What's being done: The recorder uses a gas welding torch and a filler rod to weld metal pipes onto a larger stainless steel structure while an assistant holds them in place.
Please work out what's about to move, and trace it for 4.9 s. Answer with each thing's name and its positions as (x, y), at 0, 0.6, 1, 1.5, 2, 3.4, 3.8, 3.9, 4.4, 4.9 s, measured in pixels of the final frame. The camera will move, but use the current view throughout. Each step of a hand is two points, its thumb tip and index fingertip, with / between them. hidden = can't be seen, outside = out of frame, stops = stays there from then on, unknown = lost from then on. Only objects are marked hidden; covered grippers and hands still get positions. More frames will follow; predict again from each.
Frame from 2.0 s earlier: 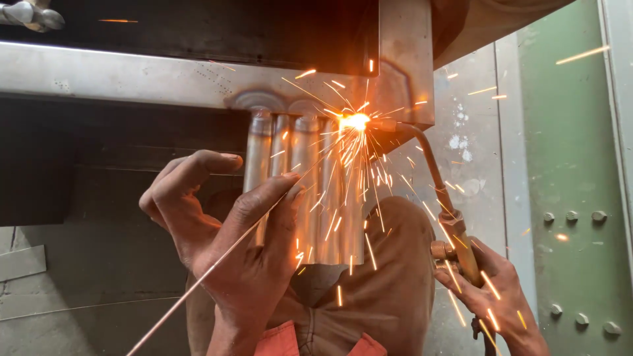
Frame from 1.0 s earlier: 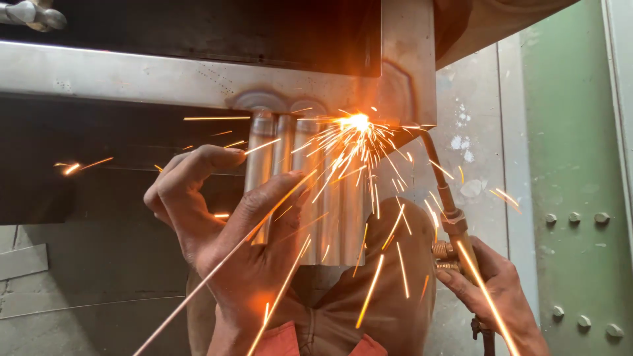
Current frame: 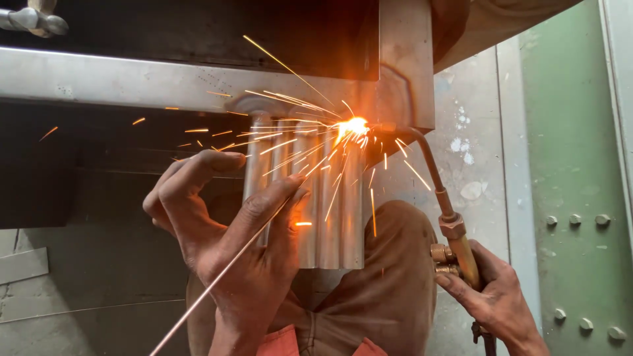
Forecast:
brass gas welding torch: (452, 226) (498, 231) (472, 238) (453, 235) (450, 235) (524, 236) (436, 225) (431, 227) (436, 223) (431, 226)
thin copper-colored filler rod: (247, 245) (212, 221) (218, 224) (206, 237) (207, 210) (230, 239) (226, 246) (221, 248) (211, 248) (215, 244)
left hand: (301, 190)/(294, 178) (238, 193)/(240, 179) (230, 204)/(245, 167) (211, 233)/(204, 211) (194, 234)/(201, 205) (255, 210)/(252, 214) (288, 195)/(273, 196) (289, 197)/(275, 194) (285, 187)/(269, 192) (284, 189)/(267, 186)
right hand: (440, 276)/(444, 254) (471, 276)/(477, 253) (451, 274)/(461, 258) (437, 274)/(455, 265) (432, 276)/(453, 269) (483, 275)/(478, 255) (421, 273)/(426, 249) (417, 275)/(422, 248) stops

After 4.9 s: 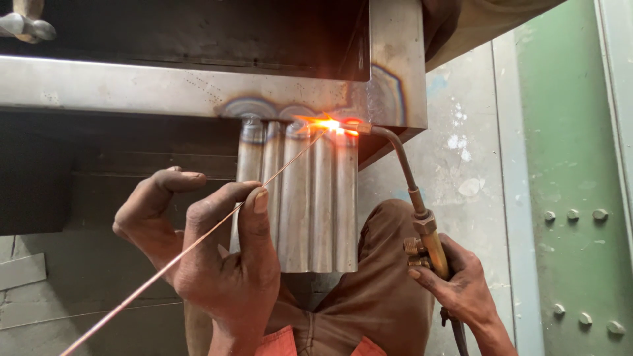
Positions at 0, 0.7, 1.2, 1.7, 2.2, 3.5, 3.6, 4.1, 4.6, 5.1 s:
brass gas welding torch: (424, 222) (423, 221) (424, 222) (424, 223) (428, 224) (447, 223) stops
thin copper-colored filler rod: (196, 243) (212, 237) (212, 235) (212, 234) (215, 233) (210, 237) (209, 237) (215, 234) (215, 233) (219, 237)
left hand: (264, 188)/(249, 185) (270, 186)/(255, 182) (268, 188)/(254, 182) (269, 184)/(254, 180) (283, 181)/(266, 174) (284, 176)/(268, 168) (286, 174)/(266, 168) (287, 170)/(268, 167) (289, 168)/(270, 165) (290, 169)/(273, 161)
right hand: (410, 271)/(415, 242) (412, 269)/(417, 245) (414, 268)/(416, 244) (415, 272)/(416, 247) (415, 270)/(418, 247) (433, 272)/(438, 252) (432, 271)/(439, 251) (433, 273)/(444, 253) stops

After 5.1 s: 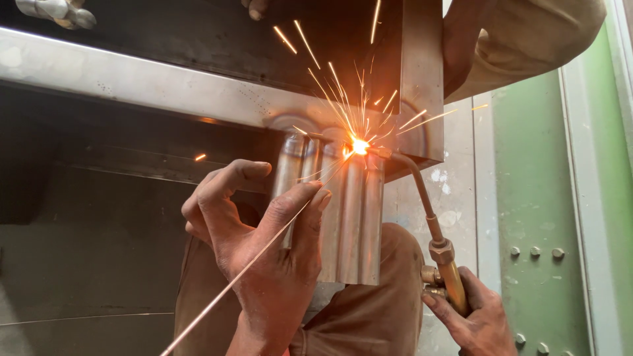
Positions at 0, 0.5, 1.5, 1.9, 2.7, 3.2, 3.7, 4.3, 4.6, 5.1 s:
brass gas welding torch: (441, 251) (440, 253) (438, 251) (490, 237) (413, 232) (409, 237) stops
thin copper-colored filler rod: (257, 257) (266, 256) (273, 259) (180, 260) (196, 263) (217, 254) (227, 249) stops
left hand: (328, 195)/(314, 187) (328, 196)/(316, 191) (329, 196)/(319, 189) (231, 203)/(256, 169) (244, 210)/(233, 201) (249, 209)/(245, 205) (250, 211)/(246, 207) (255, 211)/(247, 203) (256, 209)/(250, 205) (260, 208)/(254, 203)
right hand: (428, 296)/(436, 279) (426, 300)/(434, 282) (423, 295)/(434, 280) (459, 281)/(464, 266) (402, 279)/(411, 267) (399, 288)/(405, 269) stops

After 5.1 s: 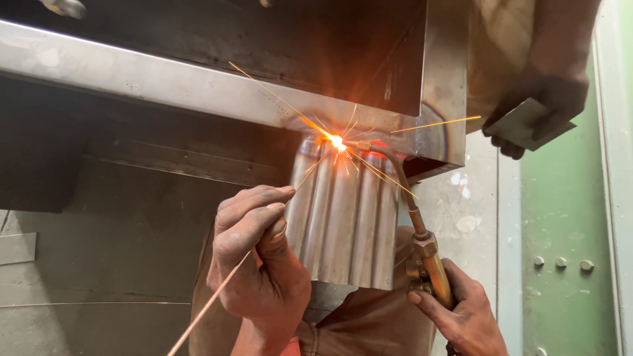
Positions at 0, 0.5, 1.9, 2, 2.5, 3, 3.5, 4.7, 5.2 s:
brass gas welding torch: (425, 244) (426, 245) (425, 242) (425, 243) (431, 243) (436, 245) (440, 244) stops
thin copper-colored filler rod: (248, 253) (256, 255) (258, 254) (258, 253) (259, 253) (260, 254) (257, 258) (265, 259) (267, 260)
left hand: (279, 212)/(273, 206) (285, 209)/(281, 205) (287, 207)/(283, 202) (287, 206)/(283, 202) (289, 201)/(285, 199) (296, 198)/(291, 195) (293, 200)/(289, 195) (297, 193)/(295, 192) (294, 194)/(294, 194)
right hand: (412, 294)/(421, 276) (413, 294)/(421, 275) (412, 291)/(419, 270) (412, 292)/(420, 272) (418, 293)/(423, 269) (422, 292)/(432, 277) (425, 293)/(434, 272) (427, 294)/(435, 266) (429, 297)/(438, 270)

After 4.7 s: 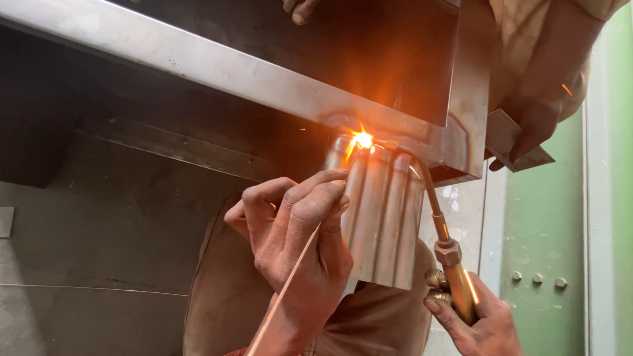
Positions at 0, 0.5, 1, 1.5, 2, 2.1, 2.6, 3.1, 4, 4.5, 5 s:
brass gas welding torch: (448, 252) (449, 253) (448, 250) (468, 272) (458, 265) (457, 267) (503, 275) (494, 278) stops
thin copper-colored filler rod: (305, 252) (306, 254) (296, 258) (313, 243) (411, 255) (407, 256) (440, 262) (435, 248) (435, 243) (422, 243) (406, 242)
left hand: (341, 189)/(339, 187) (336, 189)/(338, 189) (332, 196)/(332, 185) (292, 277)/(315, 259) (387, 296)/(399, 287) (392, 283)/(394, 286) (398, 308)/(422, 299) (432, 254)/(427, 254) (420, 248)/(426, 242) (414, 243)/(414, 245) (398, 240)/(401, 245)
right hand: (431, 301)/(439, 274) (432, 304)/(441, 278) (432, 300)/(442, 275) (452, 305)/(460, 292) (439, 305)/(458, 297) (438, 305)/(455, 298) (479, 310)/(484, 294) (476, 318)/(485, 303) (481, 322)/(485, 301) (479, 317)/(483, 298) (478, 316)/(482, 298)

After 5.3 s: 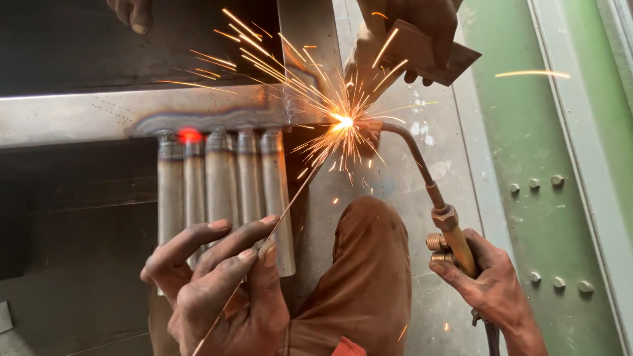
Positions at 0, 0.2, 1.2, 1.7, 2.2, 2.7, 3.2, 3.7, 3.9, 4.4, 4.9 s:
thin copper-colored filler rod: (265, 242) (267, 243) (271, 242) (273, 245) (271, 246) (271, 246) (272, 246) (273, 246) (272, 246) (273, 245) (278, 245)
left hand: (269, 240)/(251, 244) (271, 240)/(253, 248) (277, 240)/(261, 250) (282, 239)/(264, 250) (282, 239)/(262, 247) (284, 236)/(263, 247) (284, 232)/(266, 246) (285, 236)/(268, 244) (288, 226)/(272, 244) (285, 228)/(269, 245) (295, 226)/(283, 240)

